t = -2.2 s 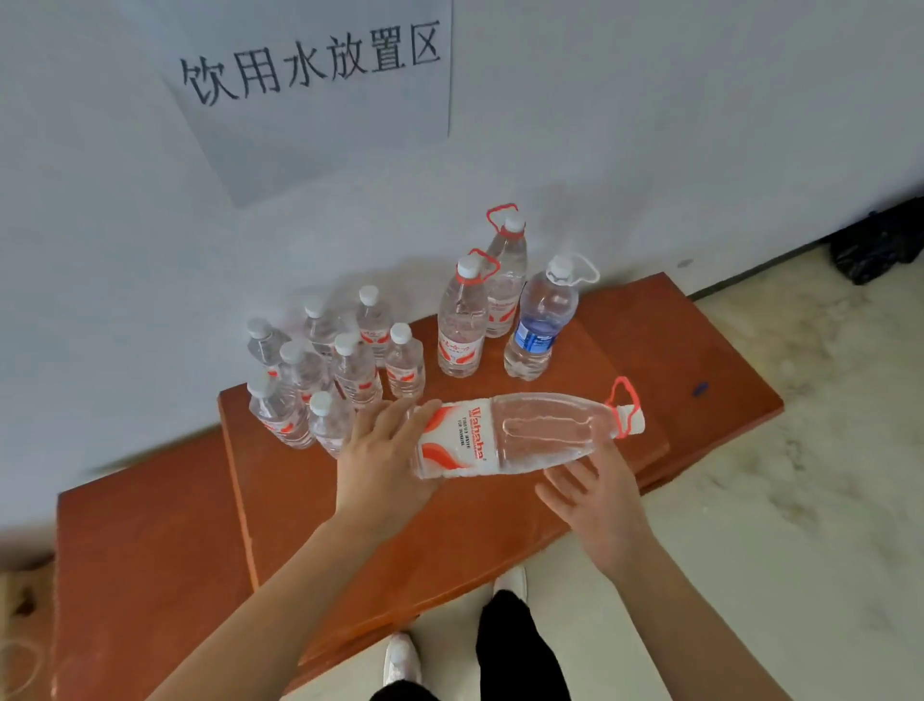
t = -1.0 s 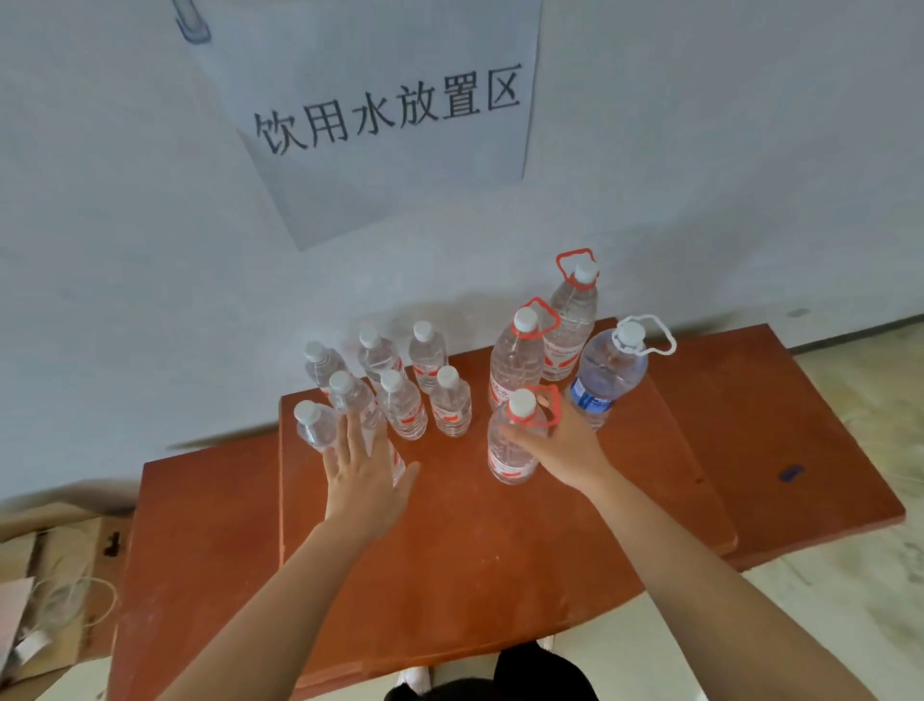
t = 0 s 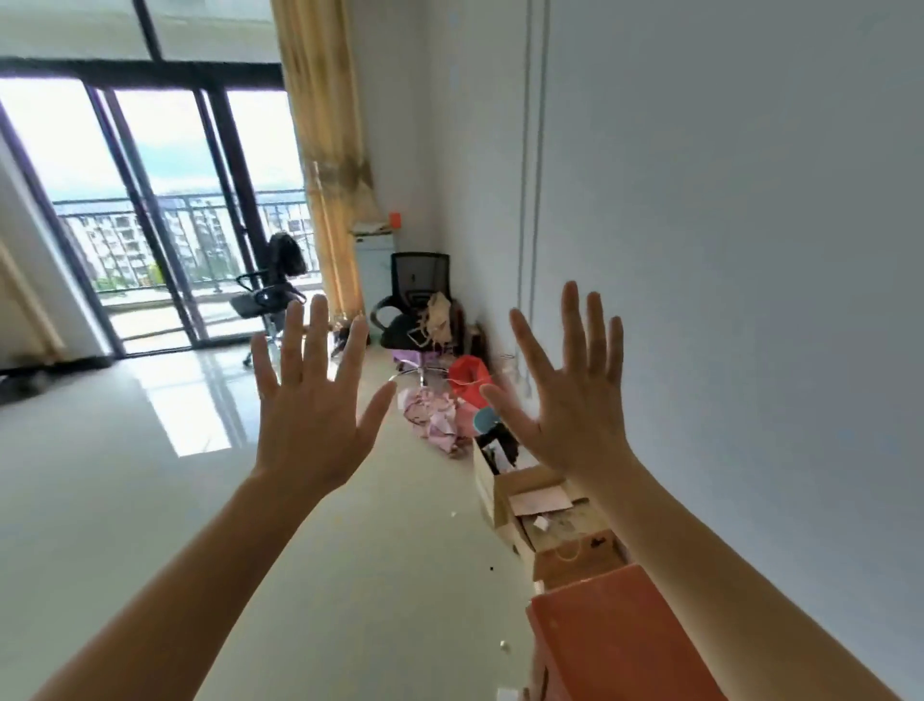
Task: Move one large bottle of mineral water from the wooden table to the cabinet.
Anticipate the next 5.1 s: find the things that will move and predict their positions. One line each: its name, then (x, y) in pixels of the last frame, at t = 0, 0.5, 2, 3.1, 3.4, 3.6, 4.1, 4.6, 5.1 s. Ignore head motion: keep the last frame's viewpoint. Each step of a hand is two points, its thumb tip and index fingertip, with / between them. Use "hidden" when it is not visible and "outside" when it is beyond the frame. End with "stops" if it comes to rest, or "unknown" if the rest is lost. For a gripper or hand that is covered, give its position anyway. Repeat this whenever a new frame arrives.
left hand: (387, 382)/(353, 322) outside outside outside outside outside outside outside outside
right hand: (491, 385)/(524, 307) outside outside outside outside outside outside outside outside

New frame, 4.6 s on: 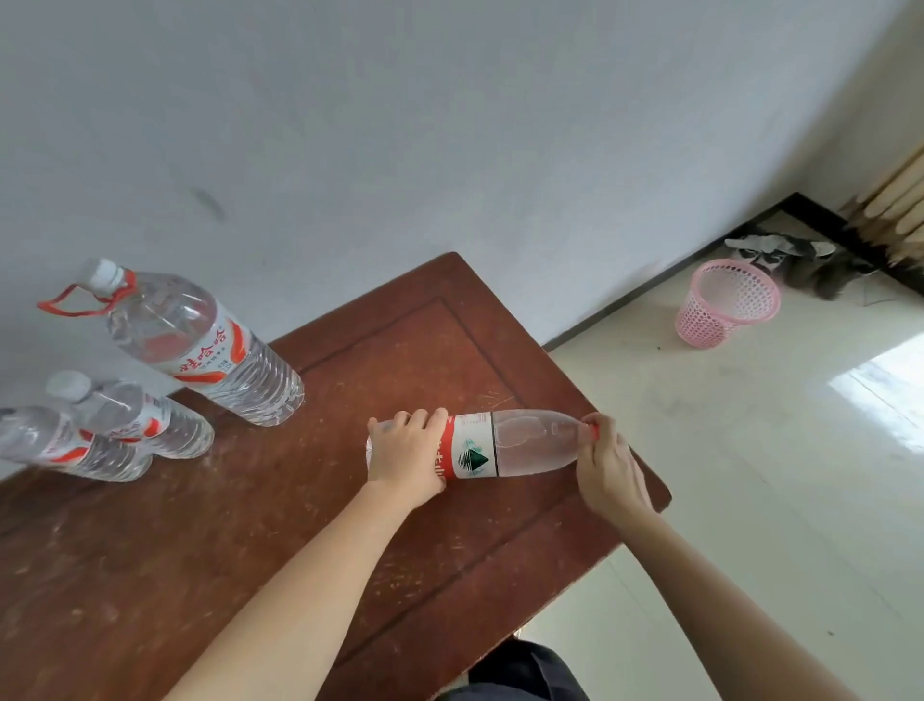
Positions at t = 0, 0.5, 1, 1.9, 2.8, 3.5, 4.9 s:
large water bottle with red cap and green mountain logo: (484, 444) (440, 497) (441, 500) outside hidden hidden hidden
left hand: (445, 482)/(439, 412) (418, 546)/(391, 466) (420, 548)/(394, 457) outside unknown
right hand: (585, 425)/(580, 425) (473, 510)/(449, 429) (465, 508)/(449, 445) outside unknown

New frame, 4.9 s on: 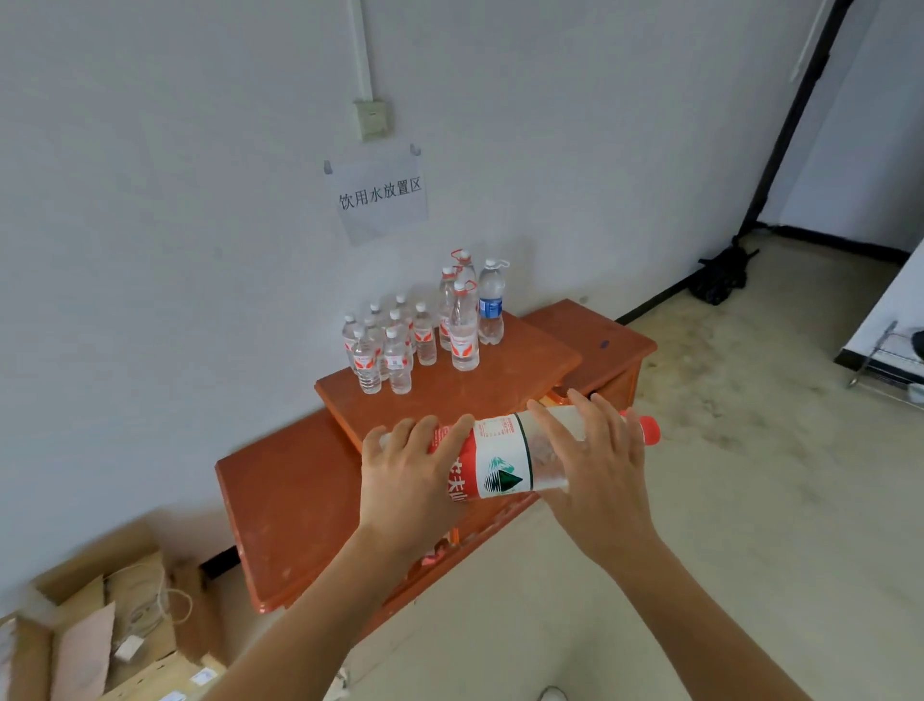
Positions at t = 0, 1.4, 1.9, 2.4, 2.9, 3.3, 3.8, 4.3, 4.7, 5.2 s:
large water bottle with red cap and green mountain logo: (508, 454) (517, 287) (498, 287) (494, 284) (490, 255) hidden hidden hidden hidden hidden
left hand: (473, 510)/(460, 424) (483, 299)/(471, 271) (470, 302)/(465, 286) (470, 291)/(464, 276) (387, 247)/(370, 231) (338, 267)/(301, 249) outside unknown
right hand: (534, 481)/(540, 399) (505, 280)/(526, 275) (486, 285)/(497, 287) (482, 286)/(496, 275) (435, 224)/(437, 201) (363, 232)/(345, 199) (146, 541)/outside unknown

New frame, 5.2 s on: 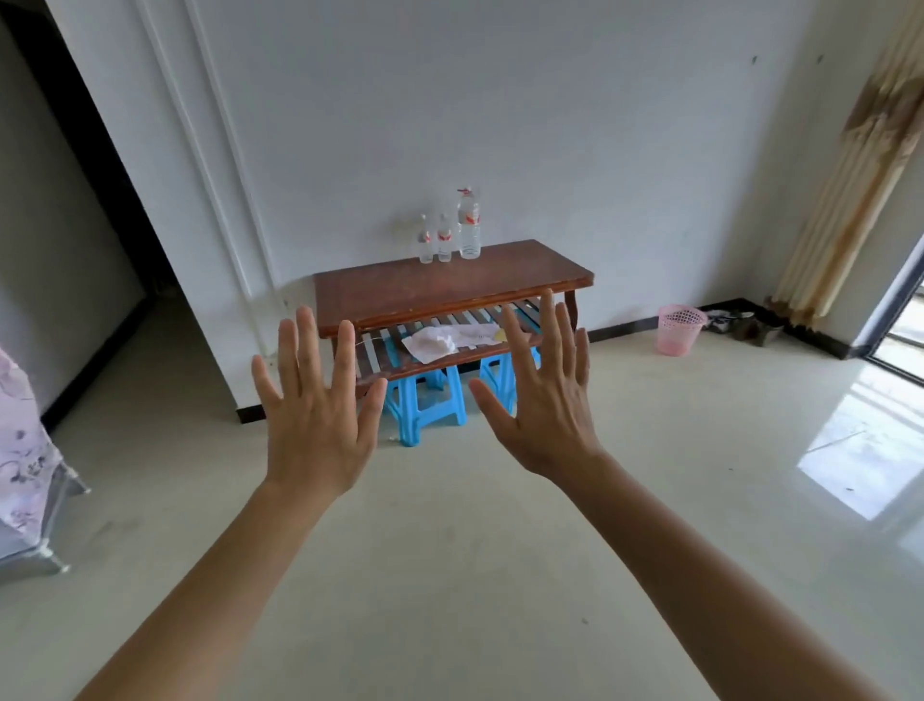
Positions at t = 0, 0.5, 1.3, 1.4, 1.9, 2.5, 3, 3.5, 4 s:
large ribbed water bottle with white cap and red handle: (468, 225) (468, 225) (468, 225) (468, 225) (468, 225) (469, 223) (502, 239) (504, 270) (500, 271)
left hand: (375, 375)/(342, 321) (493, 250)/(474, 220) (477, 203)/(461, 189) (474, 195)/(458, 184) (472, 210)/(453, 200) (470, 227)/(452, 220) (493, 240)/(482, 233) (493, 259)/(487, 247) (493, 261)/(485, 243)
right hand: (478, 375)/(509, 305) (546, 253)/(567, 213) (507, 202)/(517, 179) (506, 196)/(518, 171) (489, 200)/(501, 180) (465, 204)/(470, 195) (502, 213)/(512, 208) (515, 241)/(521, 249) (511, 255)/(502, 243)

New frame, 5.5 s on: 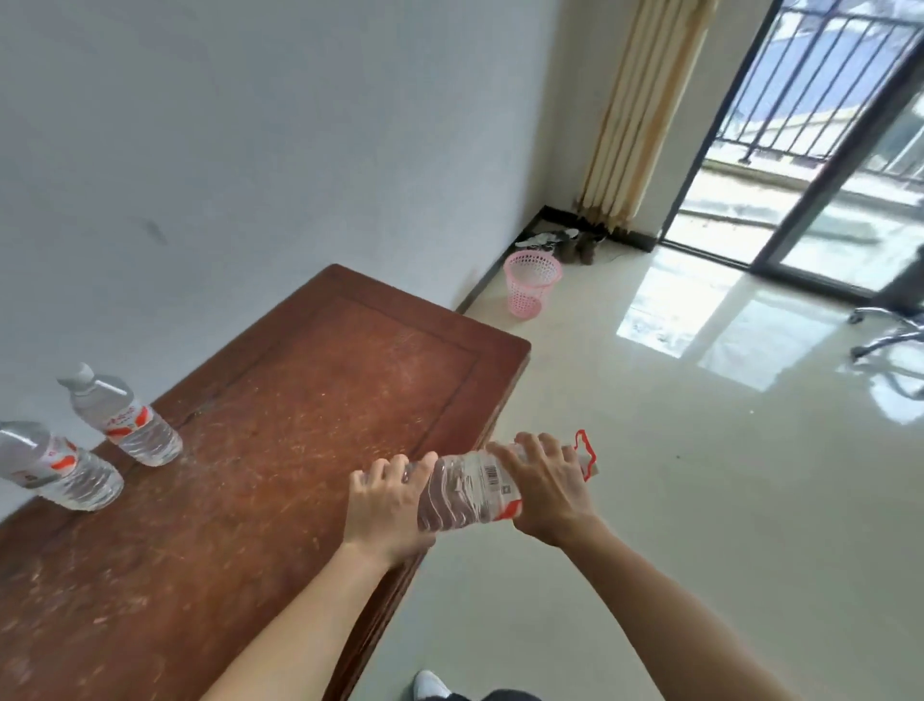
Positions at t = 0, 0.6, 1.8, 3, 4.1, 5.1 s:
large ribbed water bottle with white cap and red handle: (474, 489) outside hidden hidden hidden hidden
left hand: (443, 548)/(425, 469) outside unknown
right hand: (510, 500)/(490, 440) outside unknown

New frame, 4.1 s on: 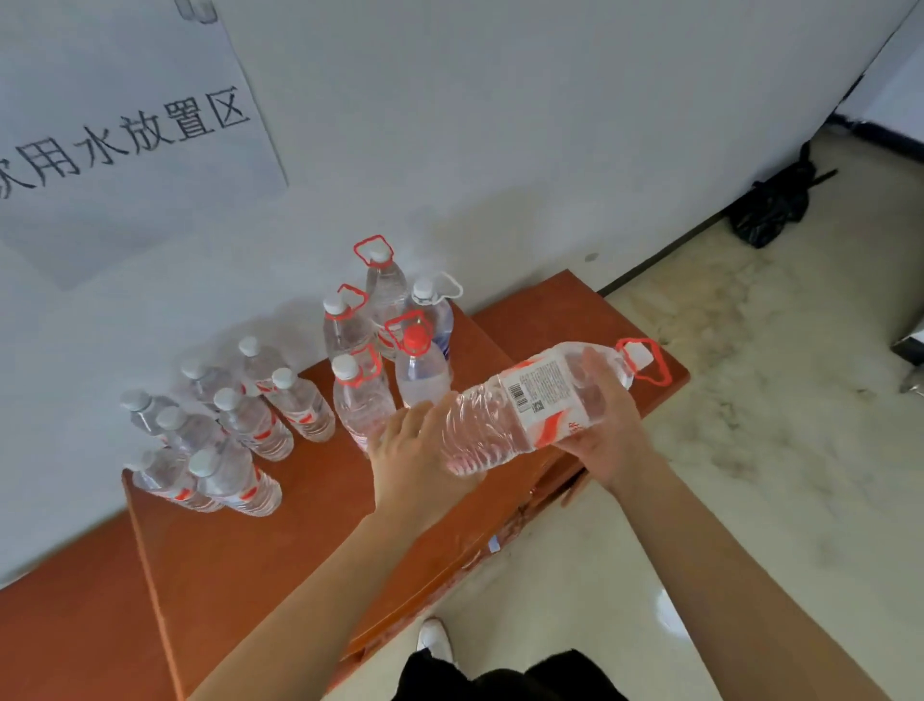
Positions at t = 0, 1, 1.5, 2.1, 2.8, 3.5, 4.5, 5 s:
large ribbed water bottle with white cap and red handle: (520, 409) (504, 343) (536, 337) hidden hidden hidden hidden hidden
left hand: (485, 467)/(449, 393) (425, 398)/(424, 330) (316, 314)/(254, 276) unknown
right hand: (582, 349)/(554, 366) (457, 359)/(465, 341) (421, 236)/(415, 174) unknown

